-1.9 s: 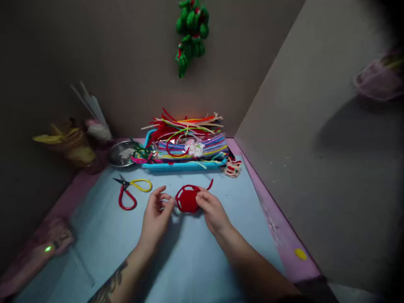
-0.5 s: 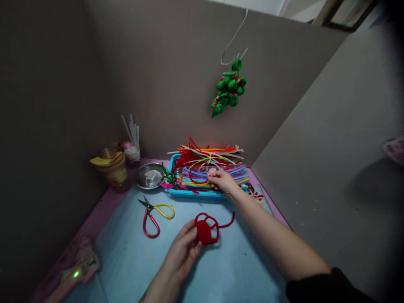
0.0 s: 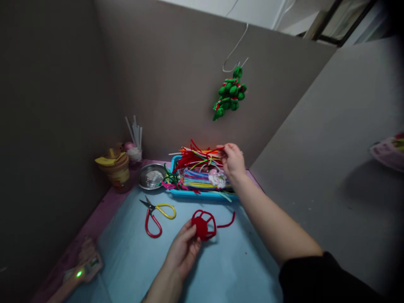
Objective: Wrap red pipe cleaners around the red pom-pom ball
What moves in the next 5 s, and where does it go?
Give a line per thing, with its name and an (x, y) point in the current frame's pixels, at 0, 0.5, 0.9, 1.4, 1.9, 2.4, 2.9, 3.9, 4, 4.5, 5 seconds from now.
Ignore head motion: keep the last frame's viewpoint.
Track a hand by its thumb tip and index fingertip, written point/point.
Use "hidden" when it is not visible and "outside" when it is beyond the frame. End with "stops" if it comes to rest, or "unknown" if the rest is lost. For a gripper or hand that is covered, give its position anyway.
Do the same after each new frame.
red woven pipe-cleaner ball: (203, 226) (200, 222) (193, 214) (189, 213) (211, 226) (207, 227) (207, 231) (208, 235) (209, 237) (208, 235) (210, 237)
looped red pipe cleaner: (211, 152) (240, 147) (239, 189) (247, 206) (230, 158) hidden hidden hidden hidden hidden hidden
pack of purple and multicolored pipe cleaners: (205, 179) (205, 179) (205, 179) (205, 179) (205, 179) (212, 178) (214, 162) (209, 159) (209, 159) (209, 158) (211, 149)
bundle of red, orange and cream pipe cleaners: (201, 157) (201, 157) (201, 157) (201, 157) (201, 157) (201, 157) (201, 157) (193, 150) (194, 151) (193, 150) hidden
tangle of colorful pipe-cleaner scraps: hidden hidden hidden hidden hidden hidden (198, 180) (198, 180) (198, 180) (198, 180) (203, 171)
left hand: (198, 227)/(195, 220) (197, 227)/(192, 217) (191, 221)/(188, 217) (190, 215)/(185, 213) (211, 230)/(206, 225) (204, 226)/(202, 224) (201, 228)/(201, 226) (202, 231)/(201, 230) stops
right hand: (223, 144)/(224, 148) (256, 135)/(259, 139) (256, 171)/(256, 173) (258, 178)/(256, 182) (246, 146)/(243, 145) (215, 189)/(206, 176) (219, 161)/(215, 159) (204, 174)/(202, 154) (201, 175)/(199, 154) (206, 162)/(201, 155) (214, 156)/(209, 147)

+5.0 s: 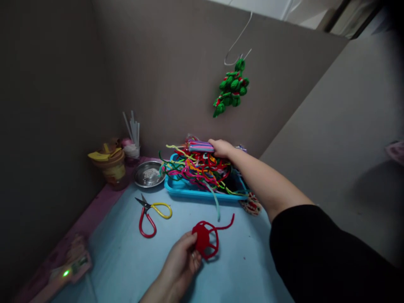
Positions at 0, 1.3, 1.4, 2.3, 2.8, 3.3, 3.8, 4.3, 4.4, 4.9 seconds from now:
red woven pipe-cleaner ball: (206, 239) (206, 239) (207, 240) (208, 242) (204, 237) (201, 234) (196, 222) (220, 247) (218, 246) (211, 236)
long red pipe cleaner: hidden hidden hidden hidden hidden (213, 152) (213, 208) (205, 208) (206, 208) (216, 198)
pack of purple and multicolored pipe cleaners: (211, 147) (204, 160) stops
tangle of colorful pipe-cleaner scraps: (201, 169) (197, 178) (197, 178) (197, 178) (195, 177) (199, 176) stops
left hand: (199, 233)/(197, 234) (199, 235)/(199, 233) (200, 235)/(200, 234) (201, 236)/(203, 234) (196, 231)/(197, 229) (194, 229)/(196, 226) (189, 224)/(186, 213) (215, 241)/(213, 247) (211, 237)/(211, 241) (202, 232)/(198, 238)
right hand: (213, 154)/(209, 146) (210, 157)/(206, 155) (211, 160)/(207, 161) (212, 168)/(210, 168) (196, 170)/(194, 171) (213, 152)/(209, 153) (218, 202)/(213, 203) (212, 203)/(208, 202) (212, 203)/(208, 202) (236, 187)/(231, 188)

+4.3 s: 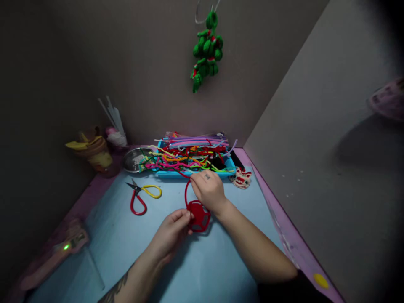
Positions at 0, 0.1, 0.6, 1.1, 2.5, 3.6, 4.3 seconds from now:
red woven pipe-cleaner ball: (198, 216) (198, 216) (192, 209) (197, 214) (187, 164) (198, 171) (203, 175)
long red pipe cleaner: (187, 185) (187, 185) (196, 174) (223, 173) (230, 178) (215, 203) (205, 195)
left hand: (193, 212)/(192, 218) (190, 210)/(192, 213) (183, 206)/(179, 211) (188, 211)/(185, 215) (186, 174)/(174, 152) (192, 180)/(183, 157) (187, 175)/(177, 162)
right hand: (192, 180)/(190, 180) (192, 180)/(190, 180) (215, 163)/(210, 164) (245, 151)/(248, 154) (231, 174)/(225, 175) (210, 178)/(208, 181) (213, 172)/(210, 175)

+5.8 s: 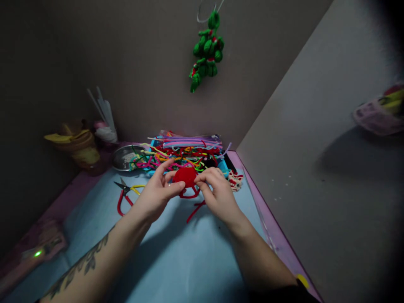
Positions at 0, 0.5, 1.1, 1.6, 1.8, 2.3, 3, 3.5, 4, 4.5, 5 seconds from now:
long red pipe cleaner: (200, 206) (206, 219) (198, 214) (205, 217) (192, 210) (190, 211) (211, 216) (208, 217) (207, 224) (203, 219) (202, 218)
left hand: (187, 183)/(175, 160) (186, 181)/(168, 158) (186, 181)/(165, 159) (189, 182)/(169, 162) (187, 180)/(169, 163) (186, 181)/(165, 158) (189, 183)/(172, 161) (190, 182)/(172, 162) (188, 182)/(168, 162) (188, 182)/(165, 157) (187, 181)/(168, 159)
right hand: (200, 181)/(194, 185) (195, 181)/(192, 184) (196, 181)/(191, 184) (196, 180)/(192, 184) (191, 184)/(191, 178) (188, 185)/(190, 183) (203, 179)/(195, 182) (202, 182)/(192, 184) (190, 186)/(190, 186) (194, 183)/(194, 186) (193, 184)/(195, 183)

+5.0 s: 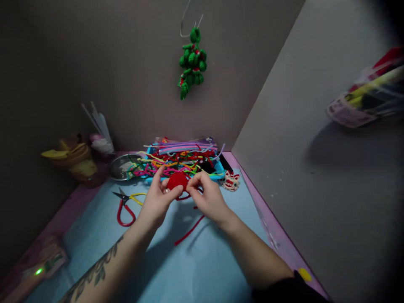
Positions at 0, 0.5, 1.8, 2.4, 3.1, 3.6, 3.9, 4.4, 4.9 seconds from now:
red woven pipe-cleaner ball: (179, 183) (176, 181) (177, 183) (176, 183) (184, 178) (182, 176) (182, 176) (187, 174) (181, 180)
long red pipe cleaner: (199, 221) (195, 214) (192, 214) (192, 214) (194, 209) (190, 210) (189, 211) (196, 207) (194, 209)
left hand: (183, 186)/(164, 165) (183, 186)/(160, 161) (182, 185)/(164, 161) (181, 184)/(163, 161) (167, 175)/(158, 162) (183, 184)/(170, 172) (182, 184)/(171, 174) (172, 175)/(160, 166) (185, 187)/(173, 169)
right hand: (189, 188)/(191, 187) (188, 187)/(188, 191) (188, 186)/(187, 191) (186, 186)/(186, 188) (190, 181)/(192, 185) (186, 183)/(191, 189) (186, 186)/(191, 190) (193, 180)/(198, 185) (189, 186)/(189, 188)

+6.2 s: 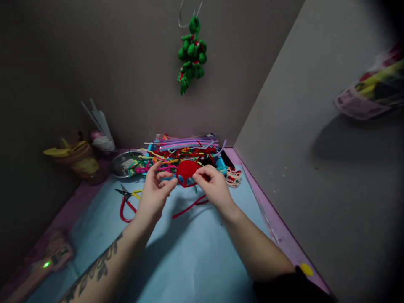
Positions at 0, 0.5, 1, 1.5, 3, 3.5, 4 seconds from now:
red woven pipe-cleaner ball: (187, 173) (182, 174) (183, 174) (179, 176) (166, 165) (176, 174) (181, 177)
long red pipe cleaner: (194, 204) (191, 209) (191, 209) (195, 214) (201, 168) (208, 173) (202, 186)
left hand: (180, 178)/(162, 162) (180, 179)/(164, 165) (183, 180)/(166, 164) (180, 178)/(166, 163) (168, 172)/(155, 155) (176, 176)/(171, 163) (178, 179)/(174, 166)
right hand: (195, 175)/(195, 179) (190, 179)/(189, 184) (190, 179)/(190, 185) (191, 179)/(187, 179) (211, 165)/(208, 164) (205, 171)/(204, 172) (187, 192)/(187, 188)

